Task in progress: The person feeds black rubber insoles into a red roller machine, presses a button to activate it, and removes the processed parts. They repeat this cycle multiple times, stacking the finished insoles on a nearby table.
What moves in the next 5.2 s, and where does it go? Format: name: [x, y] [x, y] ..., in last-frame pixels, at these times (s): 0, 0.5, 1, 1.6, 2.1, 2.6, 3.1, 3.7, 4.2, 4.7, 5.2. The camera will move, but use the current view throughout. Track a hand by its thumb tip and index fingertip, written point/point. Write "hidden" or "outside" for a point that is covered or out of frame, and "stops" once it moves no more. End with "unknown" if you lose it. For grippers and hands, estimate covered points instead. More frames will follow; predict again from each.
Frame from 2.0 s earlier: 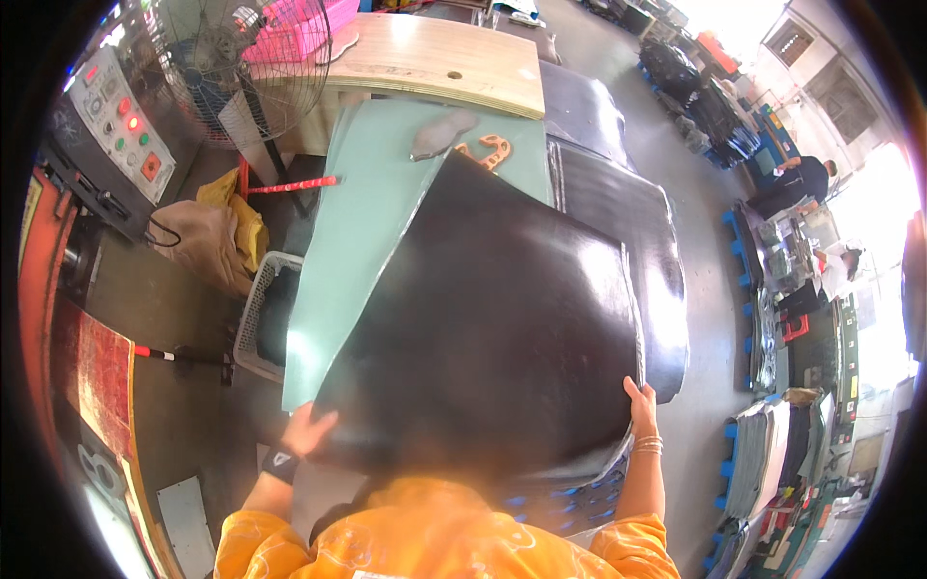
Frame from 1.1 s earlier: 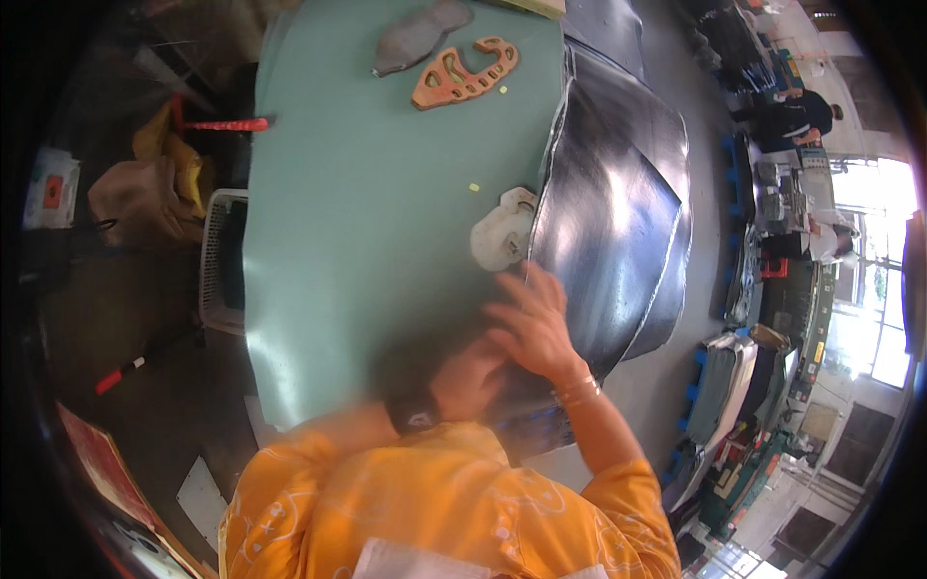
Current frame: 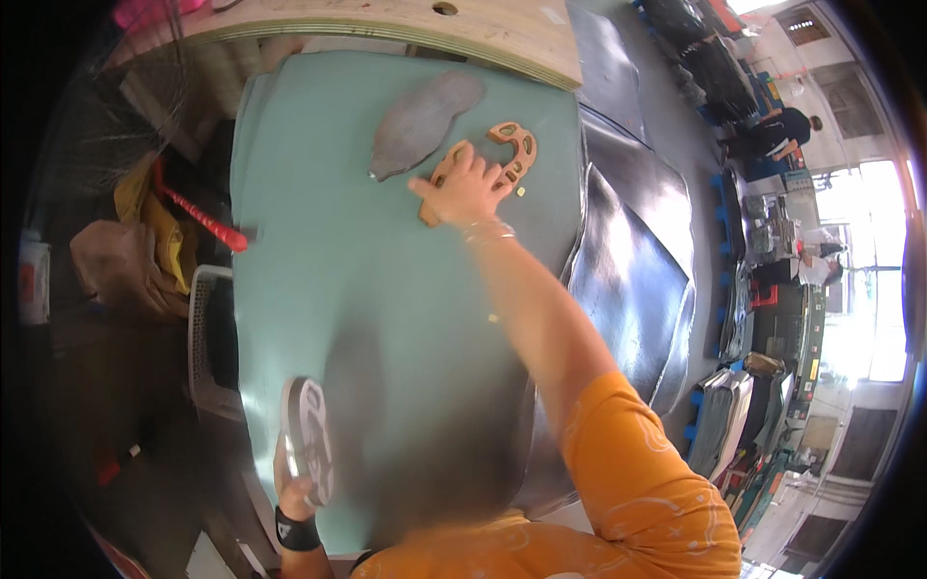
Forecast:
small oval silver cutting die: [309, 439] [355, 484] [343, 471] [333, 465] [323, 456] [321, 456] [322, 480] outside outside outside outside
orange hook-shaped cutting die: [485, 174] [483, 192] [490, 220] [490, 220] [490, 220] [485, 200] [578, 487] outside outside outside outside
left hand: [306, 479]/[300, 419] [341, 504]/[343, 451] [330, 496]/[335, 449] [313, 491]/[329, 449] [287, 470]/[322, 440] [288, 468]/[318, 438] [269, 452]/[301, 421] outside outside outside outside
right hand: [419, 188]/[472, 144] [451, 260]/[472, 211] [517, 194]/[521, 187] [494, 320]/[503, 314] [384, 363]/[372, 335] [469, 246]/[481, 201] [572, 550]/[573, 506] outside outside outside outside

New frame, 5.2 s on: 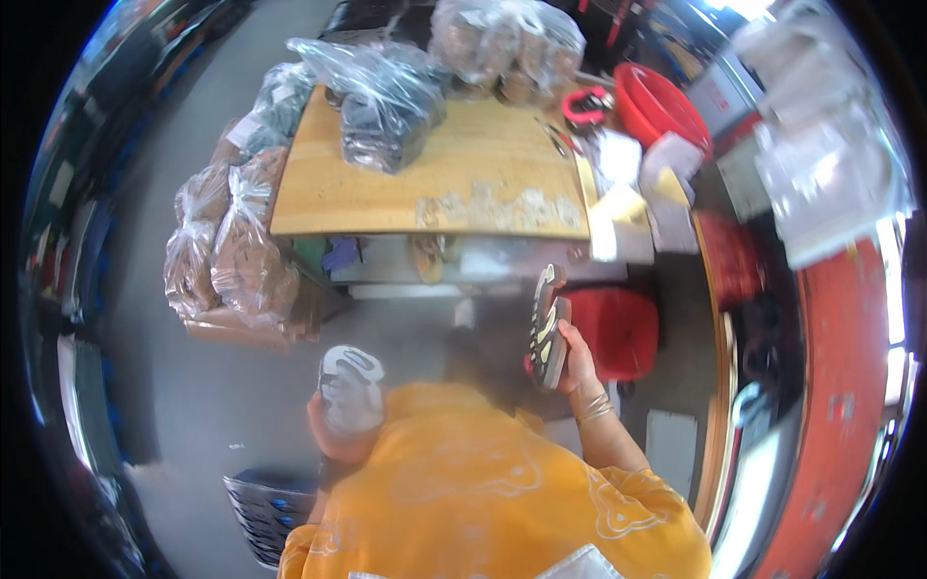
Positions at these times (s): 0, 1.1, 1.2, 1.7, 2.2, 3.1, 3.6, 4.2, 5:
small oval silver cutting die: [350, 391] [300, 94] [295, 88] [295, 88] hidden hidden hidden hidden hidden
orange hook-shaped cutting die: [546, 330] [350, 148] [329, 140] [332, 141] [326, 121] stops
left hand: [315, 390]/[345, 367] [331, 149]/[320, 138] [303, 148]/[298, 147] [318, 158]/[317, 150] [317, 79]/[386, 67] unknown
right hand: [561, 322]/[540, 318] [344, 157]/[350, 157] [317, 147]/[325, 148] [325, 169]/[332, 159] [408, 372]/[399, 364] outside outside outside outside

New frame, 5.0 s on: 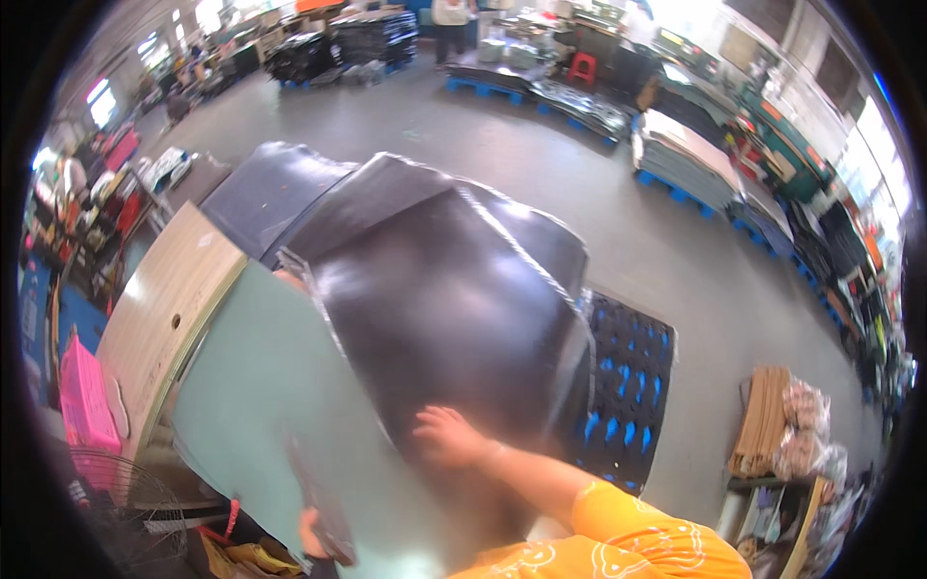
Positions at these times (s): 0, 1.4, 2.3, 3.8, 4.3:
grey sole-shaped cutting die: [322, 499] [803, 506] [836, 487] hidden hidden
left hand: [305, 508]/[324, 493] [807, 495]/[799, 512] [833, 495]/[836, 479] outside outside

